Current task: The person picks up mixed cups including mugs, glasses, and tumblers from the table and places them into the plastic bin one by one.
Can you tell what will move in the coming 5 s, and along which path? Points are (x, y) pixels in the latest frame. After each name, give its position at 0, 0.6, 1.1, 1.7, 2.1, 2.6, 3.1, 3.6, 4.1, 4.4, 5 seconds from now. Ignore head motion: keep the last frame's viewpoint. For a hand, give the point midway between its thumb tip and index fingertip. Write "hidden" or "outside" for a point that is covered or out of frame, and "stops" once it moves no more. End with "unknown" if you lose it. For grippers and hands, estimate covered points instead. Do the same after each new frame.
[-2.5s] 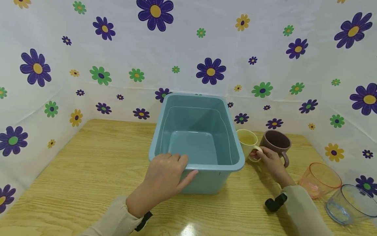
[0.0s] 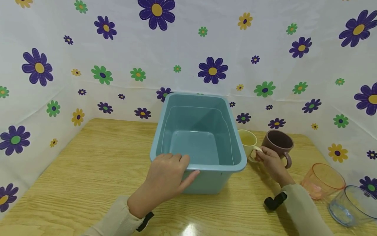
pale yellow mug: (247, 144) (248, 143) (248, 143) (249, 144) (250, 142) (252, 137) (254, 134) (255, 128) (262, 116) (266, 110) (263, 98)
right hand: (246, 151) (245, 148) (244, 148) (251, 148) (256, 145) (262, 139) (265, 134) (268, 127) (277, 115) (281, 110) (281, 98)

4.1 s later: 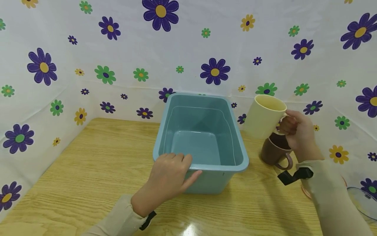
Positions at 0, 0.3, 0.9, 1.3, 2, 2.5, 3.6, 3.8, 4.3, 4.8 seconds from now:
pale yellow mug: (264, 117) (268, 111) (265, 99) (258, 94) (236, 85) (220, 83) (199, 90) (195, 94) (192, 101) (192, 104)
right hand: (279, 116) (283, 111) (283, 99) (277, 91) (256, 82) (238, 80) (213, 89) (210, 91) (205, 97) (204, 98)

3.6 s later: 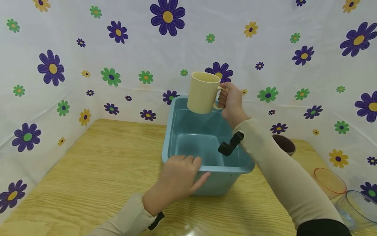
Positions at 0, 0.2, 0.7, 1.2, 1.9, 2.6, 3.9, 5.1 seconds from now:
pale yellow mug: (203, 92) (199, 96) (196, 103) (195, 106) (191, 115) (187, 121) (187, 128) (187, 130)
right hand: (217, 92) (214, 94) (209, 100) (207, 100) (200, 108) (196, 114) (188, 123) (189, 125)

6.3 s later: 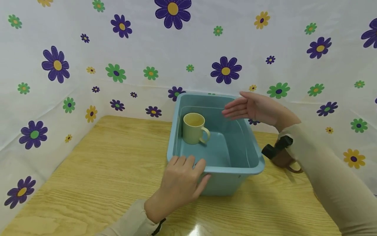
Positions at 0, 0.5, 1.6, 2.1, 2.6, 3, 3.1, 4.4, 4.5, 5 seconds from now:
brown mug: (283, 157) (283, 157) (283, 157) (283, 157) (290, 150) (289, 148) (289, 148) (287, 146) stops
right hand: (222, 102) (270, 112) (300, 146) (297, 149) (290, 154) (282, 155) (281, 154) (279, 155) (280, 155) (285, 157)

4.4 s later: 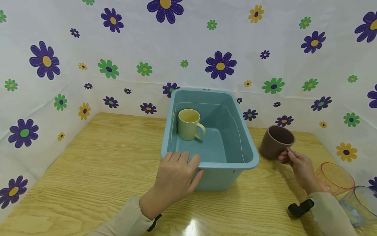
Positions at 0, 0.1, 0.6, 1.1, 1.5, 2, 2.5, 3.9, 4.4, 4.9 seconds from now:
brown mug: (276, 142) (276, 142) (276, 142) (276, 143) (276, 143) (276, 143) (276, 143) (278, 123) (274, 111) (264, 96)
right hand: (274, 151) (274, 151) (279, 152) (279, 152) (281, 152) (281, 150) (280, 148) (289, 127) (287, 112) (279, 96)

